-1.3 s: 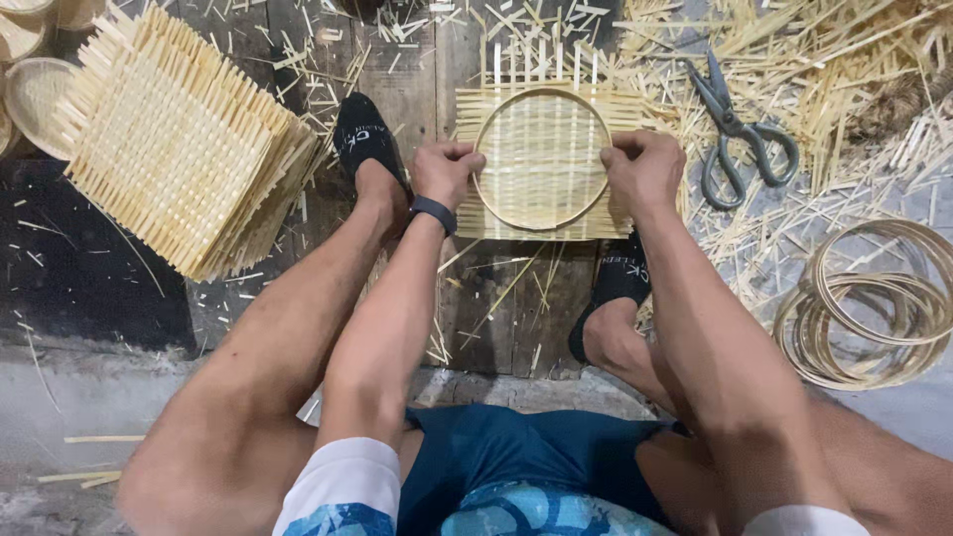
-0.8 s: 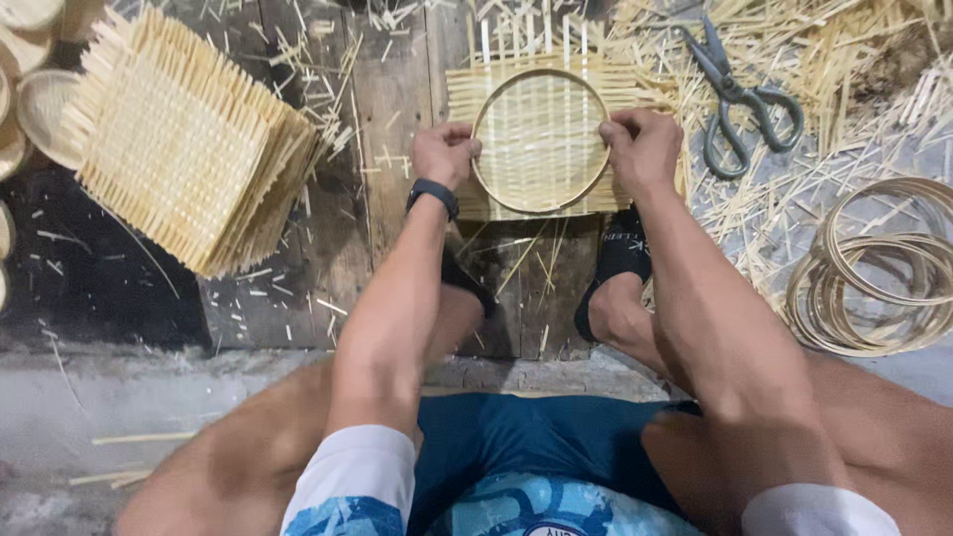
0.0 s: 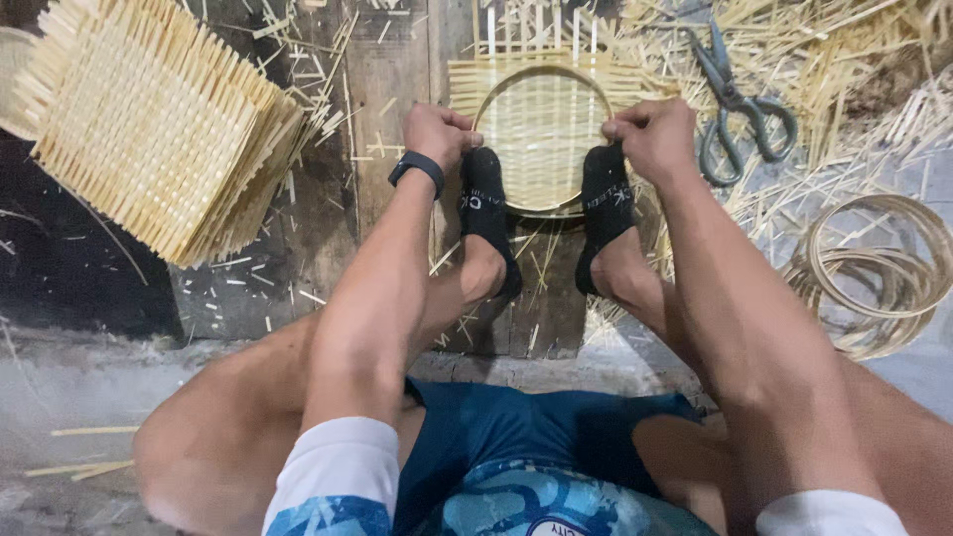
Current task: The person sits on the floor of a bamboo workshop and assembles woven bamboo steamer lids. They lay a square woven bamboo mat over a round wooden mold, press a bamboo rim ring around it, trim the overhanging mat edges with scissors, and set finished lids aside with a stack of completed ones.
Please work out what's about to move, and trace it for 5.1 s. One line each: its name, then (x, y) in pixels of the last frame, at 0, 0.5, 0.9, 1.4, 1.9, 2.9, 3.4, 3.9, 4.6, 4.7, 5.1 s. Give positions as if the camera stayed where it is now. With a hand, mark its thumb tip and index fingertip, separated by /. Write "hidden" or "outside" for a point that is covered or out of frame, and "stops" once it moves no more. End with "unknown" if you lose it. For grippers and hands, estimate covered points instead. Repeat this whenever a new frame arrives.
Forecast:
large metal scissors: (733, 101) (733, 101) (733, 101) (733, 101) (728, 97) (640, 113) (651, 121) (640, 125) (624, 123) (624, 122) (613, 122)
round dark wooden mold: hidden hidden hidden hidden (541, 131) (552, 133) (550, 147) (546, 144) (544, 146) stops
left hand: (477, 138)/(471, 126) (538, 68)/(542, 62) (536, 74)/(535, 75) (549, 101)/(535, 76) (527, 183)/(535, 158) (581, 172)/(547, 94) (551, 200)/(577, 116) (577, 194)/(561, 108) (561, 184)/(554, 110) (554, 188)/(553, 112) (539, 202)/(567, 129)
right hand: (608, 121)/(615, 117) (511, 218)/(513, 148) (564, 69)/(559, 66) (750, 82)/(755, 72) (707, 151)/(748, 111) (654, 145)/(686, 121) (671, 147)/(698, 142) (661, 148)/(686, 135) (639, 156)/(679, 132) (647, 149)/(677, 134) (646, 144)/(668, 133)

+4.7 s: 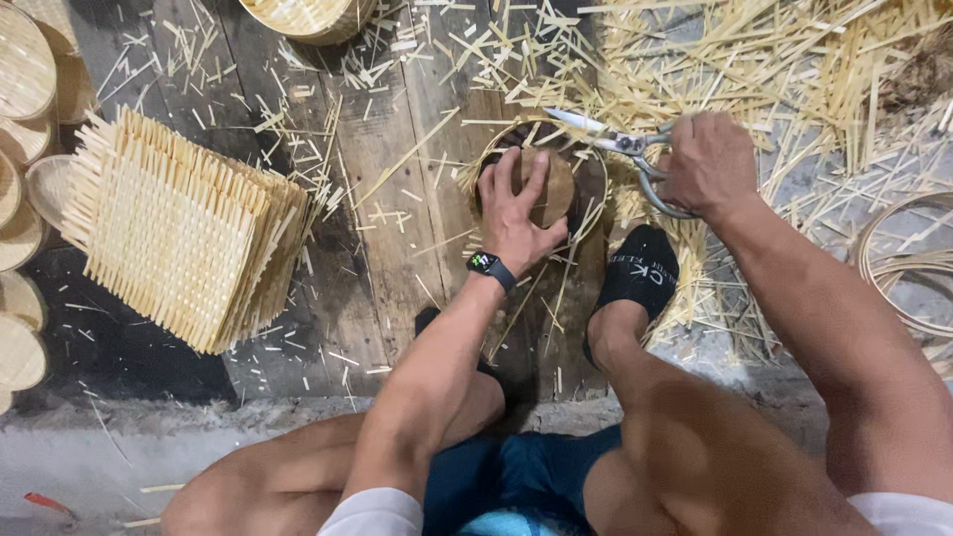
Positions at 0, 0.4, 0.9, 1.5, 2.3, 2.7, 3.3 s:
large metal scissors: (628, 144) (618, 144) (621, 151) (625, 148) (625, 150) (641, 142) (724, 98)
left hand: (561, 223)/(545, 153) (547, 240)/(562, 167) (558, 239)/(550, 156) (550, 246)/(571, 171) (571, 240)/(568, 165) (539, 259)/(579, 193) (542, 265)/(576, 201)
right hand: (660, 165)/(692, 144) (659, 159)/(683, 144) (667, 162)/(682, 151) (641, 175)/(683, 149) (645, 172)/(687, 138) (659, 172)/(696, 154) (714, 145)/(760, 135)

